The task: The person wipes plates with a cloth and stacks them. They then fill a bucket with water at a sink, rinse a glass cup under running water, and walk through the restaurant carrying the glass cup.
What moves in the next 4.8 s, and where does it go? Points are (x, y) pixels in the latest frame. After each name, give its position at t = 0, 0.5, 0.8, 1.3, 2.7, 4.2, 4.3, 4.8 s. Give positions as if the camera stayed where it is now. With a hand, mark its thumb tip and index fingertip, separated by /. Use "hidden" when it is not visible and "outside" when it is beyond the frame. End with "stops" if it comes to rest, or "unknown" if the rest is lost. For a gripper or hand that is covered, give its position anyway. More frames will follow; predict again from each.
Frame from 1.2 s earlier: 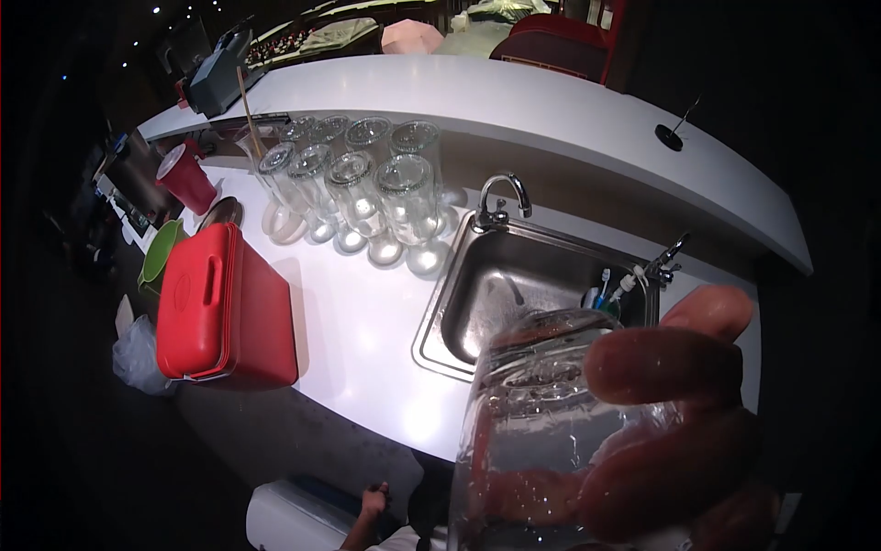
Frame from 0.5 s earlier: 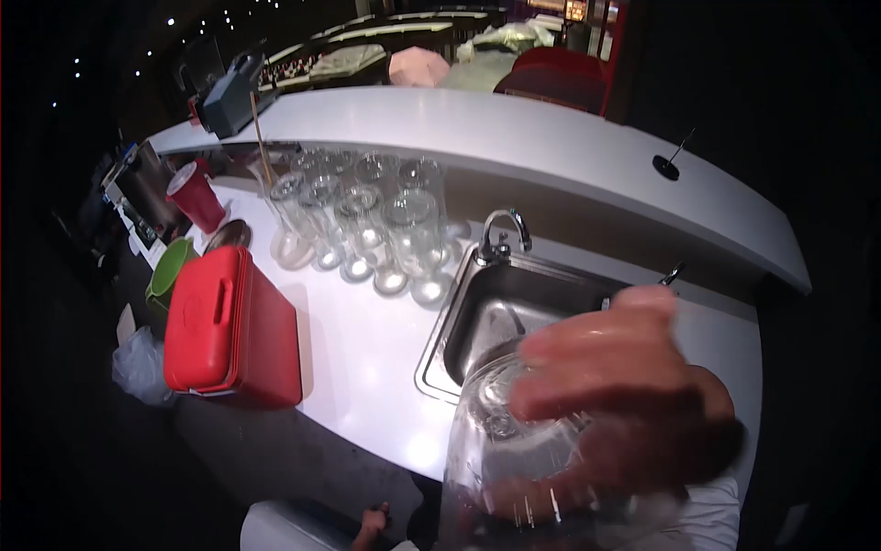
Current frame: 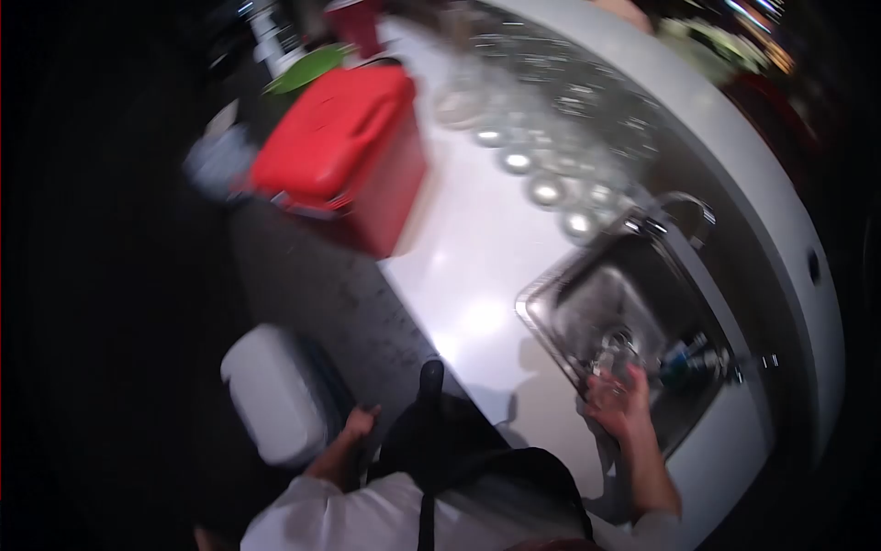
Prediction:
clear glass cup: (613, 366) (388, 341) (238, 249) (221, 147) (230, 47) (224, 36) (223, 37) (201, 46)
left hand: (378, 412)/(377, 403) (357, 355)/(353, 347) (290, 305)/(292, 296) (223, 311)/(221, 312) (221, 130)/(222, 135) (206, 69)/(205, 73) (203, 67)/(203, 71) (207, 77)/(207, 80)
right hand: (629, 365)/(604, 370) (370, 364)/(410, 310) (228, 275)/(245, 226) (216, 161)/(225, 134) (227, 53)/(233, 42) (222, 39)/(225, 34) (222, 40)/(225, 35) (201, 48)/(201, 45)

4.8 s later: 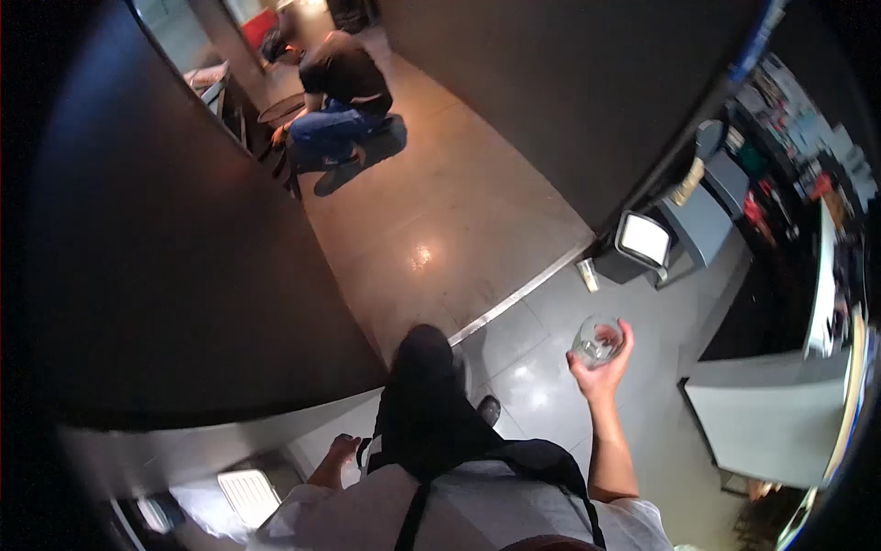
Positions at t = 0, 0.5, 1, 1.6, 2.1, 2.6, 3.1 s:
clear glass cup: (597, 343) (525, 116) (510, 17) outside outside outside outside
left hand: (365, 444)/(358, 439) (401, 194)/(397, 201) (371, 159)/(365, 172) (386, 32)/(382, 39) outside/(361, 0) (318, 25)/(318, 26) (304, 16)/(303, 16)
right hand: (572, 354)/(621, 321) (509, 128)/(536, 103) (498, 22)/(520, 11) outside outside outside outside

